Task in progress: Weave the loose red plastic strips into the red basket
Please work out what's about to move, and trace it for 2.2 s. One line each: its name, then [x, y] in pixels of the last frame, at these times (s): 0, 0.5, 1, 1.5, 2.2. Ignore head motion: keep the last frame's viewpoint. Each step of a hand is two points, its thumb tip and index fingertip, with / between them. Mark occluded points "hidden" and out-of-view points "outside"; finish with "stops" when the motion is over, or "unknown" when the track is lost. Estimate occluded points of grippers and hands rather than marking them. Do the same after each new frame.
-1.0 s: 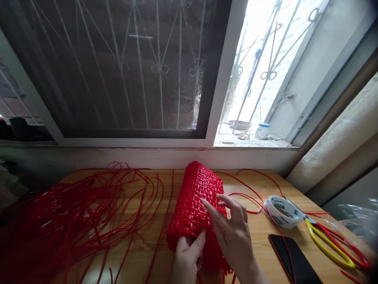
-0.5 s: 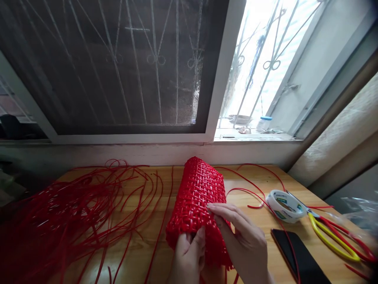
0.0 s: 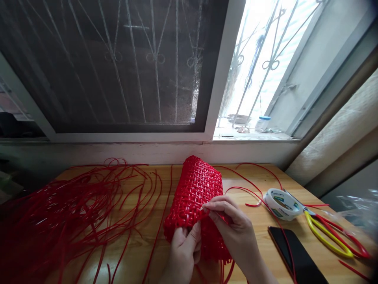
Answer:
red plastic strip: [204, 215] [201, 214] [199, 224] [193, 227] [193, 232]
left hand: [203, 221]/[194, 234] [202, 220]/[192, 232] [202, 215]/[189, 238] [195, 213]/[184, 244] [200, 216]/[194, 230]
right hand: [211, 210]/[205, 210] [206, 208]/[203, 206] [207, 214]/[199, 204] [197, 229]/[193, 234] [197, 236]/[194, 251]

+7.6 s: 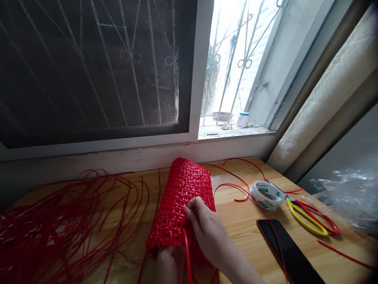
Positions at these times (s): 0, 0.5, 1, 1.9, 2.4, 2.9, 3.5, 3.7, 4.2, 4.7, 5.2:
red plastic strip: [187, 251] [195, 216] [196, 208] [192, 211] [192, 214] [189, 219] [189, 221] [190, 219] [188, 225] [186, 224] [195, 218]
right hand: [190, 207]/[189, 214] [200, 198]/[198, 202] [205, 196]/[202, 198] [198, 209]/[189, 208] [197, 210]/[192, 213] [197, 218]/[187, 222] [197, 215]/[189, 225] [199, 215]/[189, 216] [190, 218]/[195, 225] [189, 219]/[193, 221] [196, 208]/[198, 211]

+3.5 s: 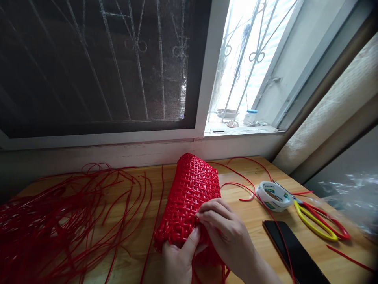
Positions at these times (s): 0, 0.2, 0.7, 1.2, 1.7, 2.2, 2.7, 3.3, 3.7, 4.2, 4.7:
red plastic strip: [197, 221] [198, 219] [196, 225] [193, 224] [202, 218] [209, 214] [206, 215] [203, 215] stops
left hand: [201, 227]/[194, 219] [202, 226]/[195, 217] [202, 230]/[196, 220] [199, 230]/[194, 223] [203, 232]/[195, 223] [210, 232]/[199, 221] [205, 231]/[199, 222] [206, 229]/[201, 219] [208, 231]/[202, 219] [203, 230]/[198, 216] [206, 231]/[200, 217]
right hand: [205, 215]/[197, 225] [207, 215]/[196, 217] [197, 217]/[203, 226] [196, 218]/[201, 221] [203, 208]/[205, 211] [211, 198]/[211, 201] [213, 204]/[200, 202] [208, 206]/[203, 209] [208, 207]/[204, 216] [206, 214]/[196, 212] [210, 206]/[201, 207]

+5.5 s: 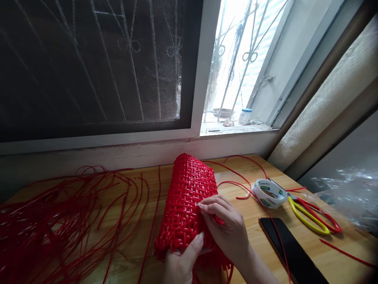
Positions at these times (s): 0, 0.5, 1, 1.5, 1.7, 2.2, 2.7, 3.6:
red woven basket: [188, 203] [187, 203] [189, 201] [185, 210] [183, 208] [182, 212] [181, 213] [179, 202]
red plastic strip: [200, 217] [198, 220] [192, 257] outside outside outside outside outside
left hand: [203, 232]/[199, 221] [201, 229]/[198, 218] [189, 228]/[192, 218] outside [199, 272]/[199, 266] [188, 269]/[195, 265] outside [174, 252]/[173, 276]
right hand: [204, 208]/[201, 216] [203, 216]/[191, 205] [201, 207]/[192, 197] [193, 222]/[184, 202] [190, 223]/[181, 206] [186, 242]/[177, 215] [191, 239]/[170, 206] [192, 238]/[177, 199]

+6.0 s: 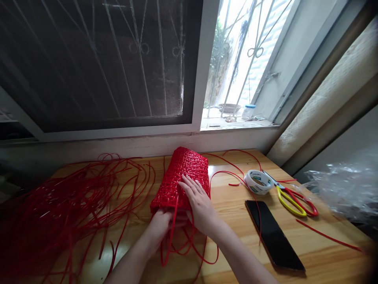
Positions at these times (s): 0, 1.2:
right hand: [192, 206]/[178, 184] [190, 191]/[178, 177]

